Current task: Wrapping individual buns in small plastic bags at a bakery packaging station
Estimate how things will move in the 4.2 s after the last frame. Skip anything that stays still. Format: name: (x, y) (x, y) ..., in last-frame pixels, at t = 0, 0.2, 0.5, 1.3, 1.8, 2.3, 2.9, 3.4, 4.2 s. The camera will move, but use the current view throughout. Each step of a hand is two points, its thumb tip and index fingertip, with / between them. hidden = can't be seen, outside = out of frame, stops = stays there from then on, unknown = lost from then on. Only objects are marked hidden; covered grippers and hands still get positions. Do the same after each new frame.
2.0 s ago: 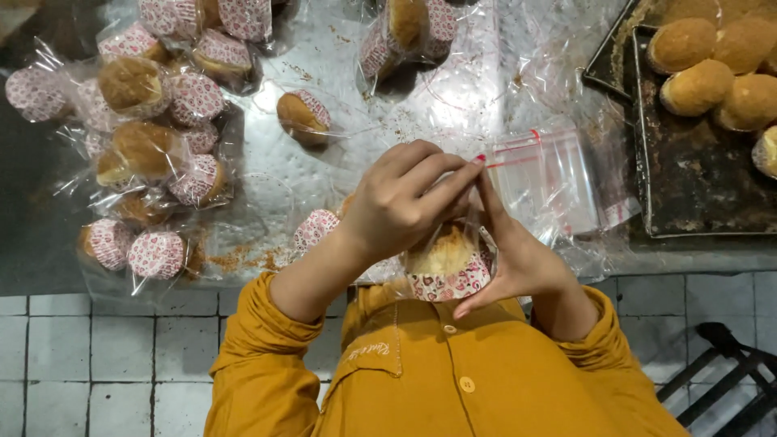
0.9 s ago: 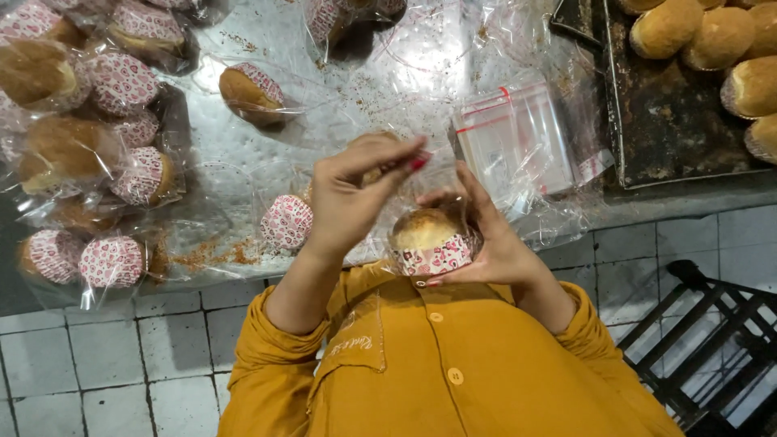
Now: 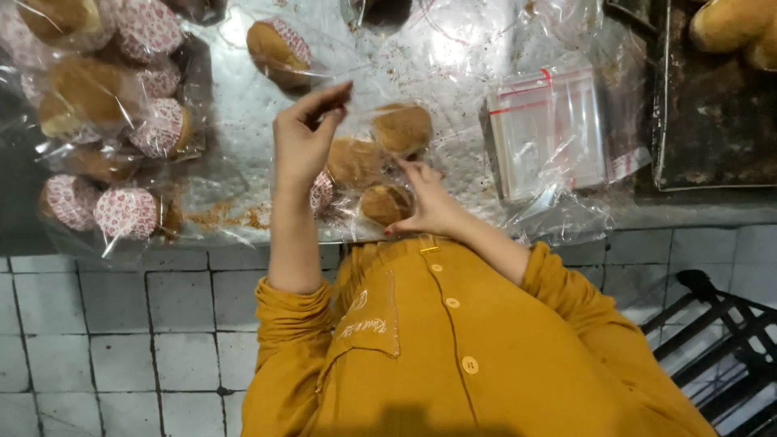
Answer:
bagged bun in pink patterned cup: (385, 204) (378, 208) (386, 201) (455, 214) (456, 205) (474, 192) (463, 192) (455, 181) (425, 170)
left hand: (342, 115)/(342, 81) (315, 146)/(295, 104) (311, 190)/(289, 165) (441, 245)/(415, 153) (426, 192)/(443, 177) (374, 188)/(396, 181) (441, 156)/(443, 140) (406, 172)/(416, 166) (397, 179)/(391, 150)
right hand: (390, 240)/(396, 156) (384, 243)/(374, 169) (393, 231)/(383, 156) (464, 255)/(496, 148) (520, 198)/(498, 163) (539, 173)/(532, 169) (529, 172)/(527, 163) (534, 172)/(527, 165) (472, 169)/(475, 144)

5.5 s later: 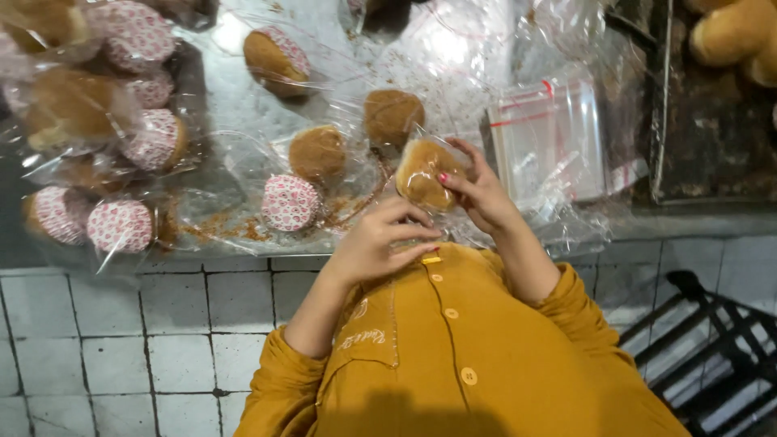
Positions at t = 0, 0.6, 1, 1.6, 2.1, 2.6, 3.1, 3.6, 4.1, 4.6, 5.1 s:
bagged bun in pink patterned cup: (429, 172) outside hidden hidden hidden hidden hidden hidden hidden hidden hidden
bagged bun in pink patterned cup: (393, 117) (393, 117) (380, 110) (413, 206) (437, 253) (437, 256) (460, 222) (449, 159) (423, 187) (423, 170) (372, 188)
left hand: (430, 236)/(429, 221) outside (309, 30)/outside (421, 253)/(396, 188) (453, 206)/(454, 197) (412, 169)/(410, 146) (449, 184)/(439, 140) (388, 145)/(408, 162) (390, 180)/(386, 160) (399, 166)/(386, 143) (404, 279)/(413, 264)
right hand: (443, 176)/(452, 141) (409, 164)/(423, 119) (393, 135)/(372, 87) (448, 258)/(489, 115) (441, 283)/(464, 182) (435, 287)/(475, 170) (484, 246)/(530, 135) (532, 146)/(516, 142) (467, 178)/(464, 161) (445, 154)/(452, 137) (360, 162)/(351, 150)

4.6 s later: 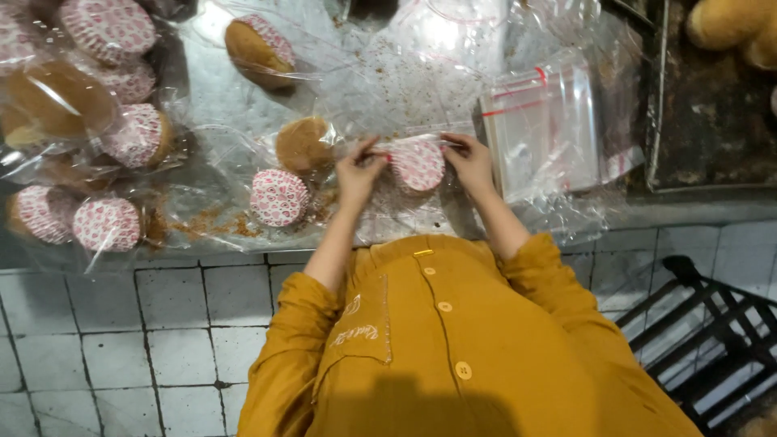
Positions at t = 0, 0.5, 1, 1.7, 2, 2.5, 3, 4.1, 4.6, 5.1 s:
bagged bun in pink patterned cup: (416, 164) (362, 186) hidden hidden hidden hidden hidden hidden hidden hidden
bagged bun in pink patterned cup: (305, 144) (305, 144) (323, 153) (403, 187) (435, 243) (437, 286) (475, 220) (421, 164) (412, 180) (402, 148)
left hand: (392, 161)/(379, 137) (398, 279)/(407, 264) (344, 280)/(340, 259) (416, 236)/(373, 182) (392, 228)/(372, 218) (465, 198)/(469, 192) (271, 198)/(267, 168) (393, 200)/(389, 181) (381, 175)/(367, 147) (408, 192)/(407, 191)
right hand: (439, 148)/(446, 129) (350, 159)/(341, 147) (334, 180)/(298, 149) (451, 266)/(430, 107) (443, 294)/(476, 164) (450, 340)/(482, 193) (482, 257)/(571, 141) (479, 201)/(474, 183) (446, 179)/(445, 153) (449, 151)/(446, 153)

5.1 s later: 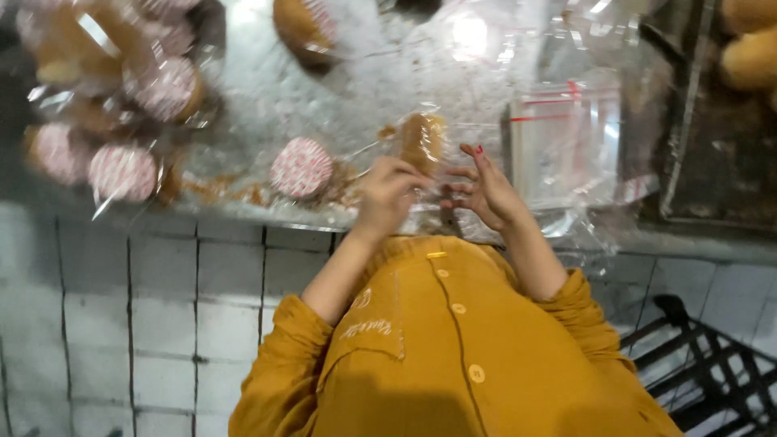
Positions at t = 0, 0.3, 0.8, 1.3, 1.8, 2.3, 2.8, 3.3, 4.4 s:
bagged bun in pink patterned cup: (422, 142) (347, 164) hidden hidden hidden hidden hidden hidden hidden
bagged bun in pink patterned cup: (301, 169) (301, 169) (298, 178) (353, 186) (474, 254) (461, 284) (483, 229) (469, 145) (429, 173)
left hand: (424, 184)/(423, 183) (402, 238)/(397, 227) (287, 256)/(280, 246) (358, 206)/(319, 165) (479, 207)/(487, 188) (500, 195)/(505, 192) (300, 153)/(297, 150) (427, 153)/(442, 141) (402, 170)/(402, 168)
right hand: (468, 152)/(463, 154) (342, 146)/(351, 137) (284, 177)/(289, 118) (365, 214)/(397, 103) (472, 281)/(507, 191) (443, 313)/(515, 193) (487, 236)/(555, 156) (534, 172)/(527, 160) (468, 167)/(471, 152)

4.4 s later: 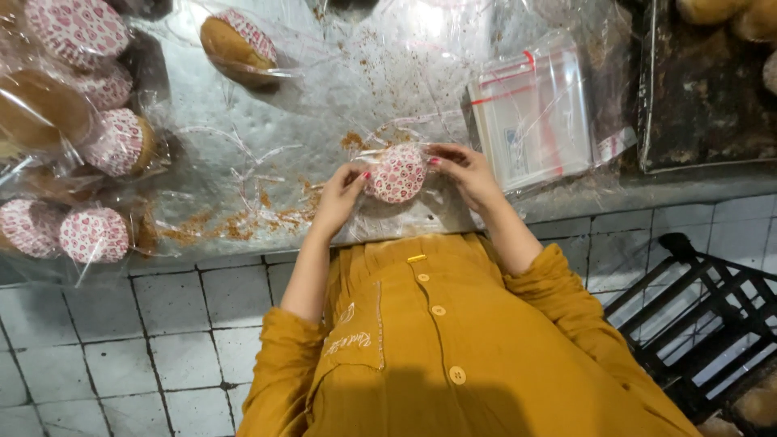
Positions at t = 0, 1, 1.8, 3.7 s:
bagged bun in pink patterned cup: outside outside outside (450, 210)
bagged bun in pink patterned cup: hidden outside outside (315, 61)
bagged bun in pink patterned cup: hidden outside (365, 27) (385, 80)
left hand: (369, 175)/(369, 173) outside (327, 3)/(297, 12) (223, 180)/(198, 157)
right hand: (433, 160)/(435, 144) outside outside (462, 240)/(540, 130)

